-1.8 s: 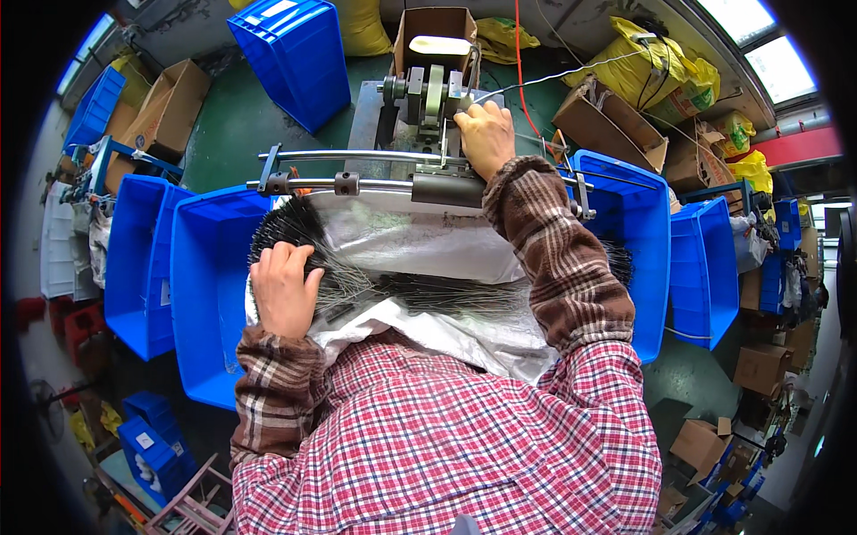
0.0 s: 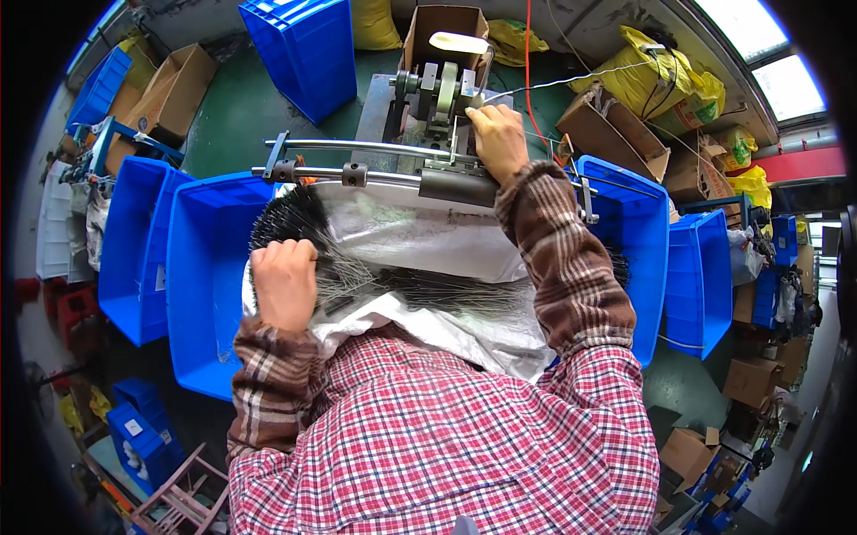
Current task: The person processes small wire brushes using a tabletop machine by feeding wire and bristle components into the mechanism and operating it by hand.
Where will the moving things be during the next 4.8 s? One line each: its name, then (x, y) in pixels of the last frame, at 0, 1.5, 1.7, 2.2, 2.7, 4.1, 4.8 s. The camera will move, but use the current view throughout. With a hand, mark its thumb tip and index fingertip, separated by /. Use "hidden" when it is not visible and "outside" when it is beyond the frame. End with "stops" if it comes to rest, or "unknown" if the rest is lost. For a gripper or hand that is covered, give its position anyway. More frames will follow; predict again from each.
sliding metal carriage with gray cylinder: (457, 185) (457, 185) (457, 185) (457, 185) (457, 185) (438, 182) (460, 187)
small wire brush with black bristles: hidden (418, 197) (536, 157) (532, 140) (531, 140) (469, 120) hidden
small wire brush with black bristles: hidden hidden hidden hidden hidden (355, 235) (428, 239)
left hand: (311, 258)/(310, 259) (402, 211)/(400, 199) (329, 221)/(326, 203) (304, 244)/(300, 236) (298, 237)/(296, 236) (282, 219)/(276, 212) (366, 208)/(360, 201)
right hand: (472, 127)/(469, 113) (438, 202)/(433, 192) (473, 133)/(469, 128) (468, 122)/(465, 117) (467, 122)/(465, 117) (458, 146)/(478, 131) (525, 152)/(523, 151)

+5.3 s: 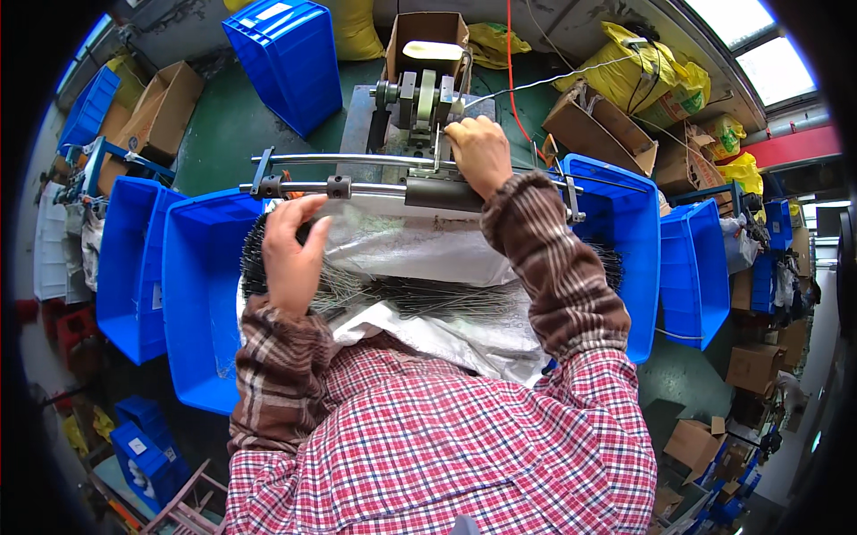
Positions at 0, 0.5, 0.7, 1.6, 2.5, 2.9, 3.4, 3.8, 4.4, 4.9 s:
small wire brush with black bristles: (514, 160) (513, 138) (511, 137) (467, 128) hidden hidden hidden hidden hidden hidden
small wire brush with black bristles: hidden hidden hidden (276, 246) (395, 233) (521, 167) (519, 146) (514, 140) (461, 129) (458, 127)
small wire brush with black bristles: hidden hidden hidden hidden hidden hidden hidden (326, 232) (301, 245) (361, 241)
left hand: (324, 221)/(320, 201) (277, 249)/(271, 238) (273, 247)/(265, 236) (225, 236)/(224, 238) (341, 209)/(344, 204) (354, 206)/(346, 192) (342, 227)/(325, 214) (337, 237)/(321, 221) (276, 224)/(255, 195) (315, 206)/(315, 198)
right hand: (449, 141)/(447, 140) (453, 130)/(447, 128) (451, 130)/(445, 128) (460, 154)/(480, 133) (506, 180)/(504, 175) (450, 142)/(449, 140) (453, 129)/(451, 125) (453, 129)/(446, 122) (452, 155)/(471, 137) (466, 138)/(473, 133)

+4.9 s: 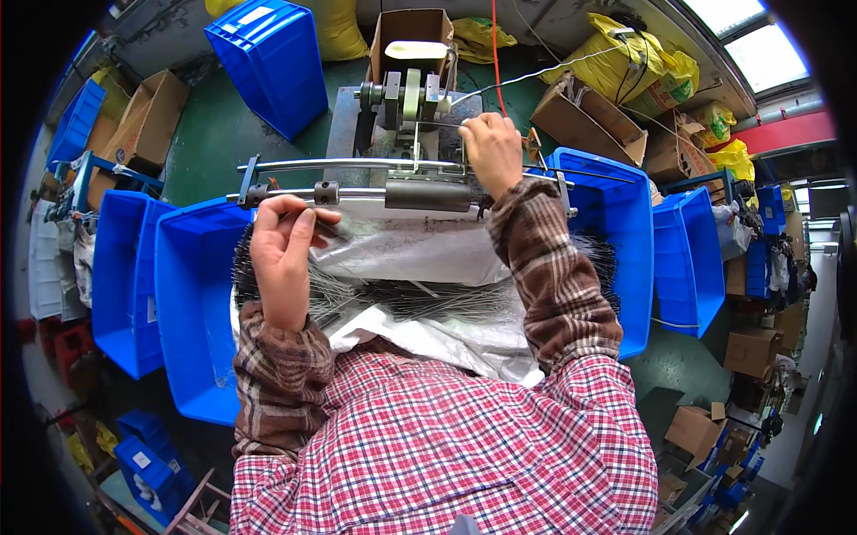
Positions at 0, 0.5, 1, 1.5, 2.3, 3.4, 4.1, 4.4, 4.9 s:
sliding metal carriage with gray cylinder: (427, 194) (427, 194) (427, 194) (427, 194) (417, 193) (434, 193) (437, 194) (386, 190) (442, 195)
small wire brush with black bristles: (355, 245) (415, 208) (507, 143) (511, 137) (441, 126) hidden hidden hidden hidden
small wire brush with black bristles: hidden hidden hidden hidden (259, 250) (507, 140) (459, 128) (416, 125) (473, 129)
small wire brush with black bristles: hidden hidden hidden hidden hidden hidden (270, 258) (248, 243) (363, 233)
left hand: (308, 210)/(308, 202) (392, 202)/(397, 194) (264, 258)/(257, 243) (259, 259)/(252, 247) (211, 245)/(205, 237) (254, 268)/(248, 255) (236, 260)/(234, 252) (191, 257)/(186, 253) (302, 221)/(292, 210)
right hand: (458, 136)/(465, 131) (426, 214)/(421, 199) (440, 128)/(438, 123) (449, 137)/(451, 120) (445, 146)/(456, 130) (444, 129)/(439, 123) (451, 155)/(473, 137) (414, 151)/(431, 135) (490, 134)/(490, 132)

